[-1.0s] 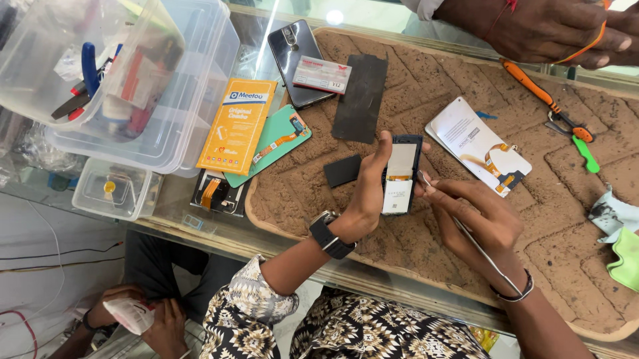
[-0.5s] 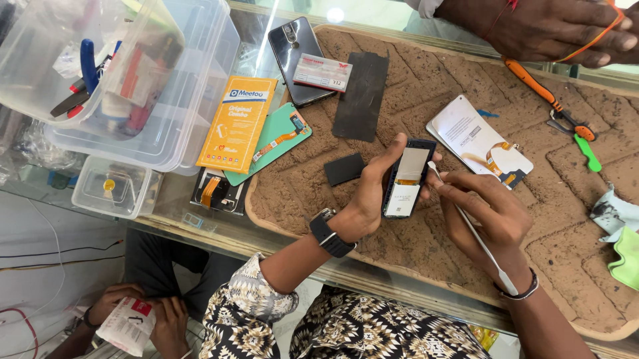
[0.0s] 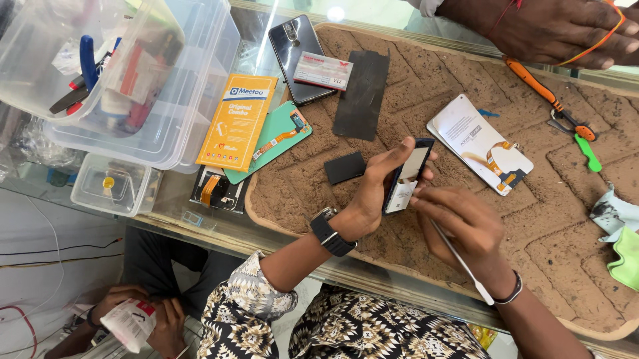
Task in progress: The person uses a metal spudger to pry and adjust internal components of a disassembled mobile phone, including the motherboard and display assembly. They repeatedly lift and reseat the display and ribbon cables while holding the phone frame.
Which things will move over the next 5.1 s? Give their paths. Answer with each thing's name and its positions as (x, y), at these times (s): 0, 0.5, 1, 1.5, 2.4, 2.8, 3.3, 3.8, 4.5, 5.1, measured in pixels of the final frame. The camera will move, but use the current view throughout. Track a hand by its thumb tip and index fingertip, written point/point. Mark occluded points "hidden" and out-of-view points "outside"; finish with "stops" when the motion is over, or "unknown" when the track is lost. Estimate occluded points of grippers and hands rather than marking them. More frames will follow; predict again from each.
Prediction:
disassembled dark blue keypad phone: (407, 177) (396, 167) (391, 168) (399, 180) (417, 192) (425, 199) (426, 204) (423, 198) stops
metal spudger: (451, 247) (451, 246) (451, 221) (441, 225) (486, 208) (485, 209) (502, 210) (487, 215) (469, 208) (471, 206)
left hand: (403, 139)/(434, 156) (373, 125)/(423, 146) (365, 122)/(418, 145) (382, 134)/(425, 163) (409, 143)/(447, 182) (417, 156)/(455, 190) (421, 158)/(460, 195) (417, 155)/(452, 181) (417, 157)/(448, 188) (425, 157)/(453, 182)
right hand: (419, 205)/(414, 200) (419, 210)/(417, 203) (406, 214)/(417, 183) (402, 221)/(403, 189) (448, 178)/(465, 152) (439, 188)/(450, 162) (458, 191)/(457, 172) (432, 202)/(452, 157) (416, 205)/(440, 155) (417, 203)/(439, 163)

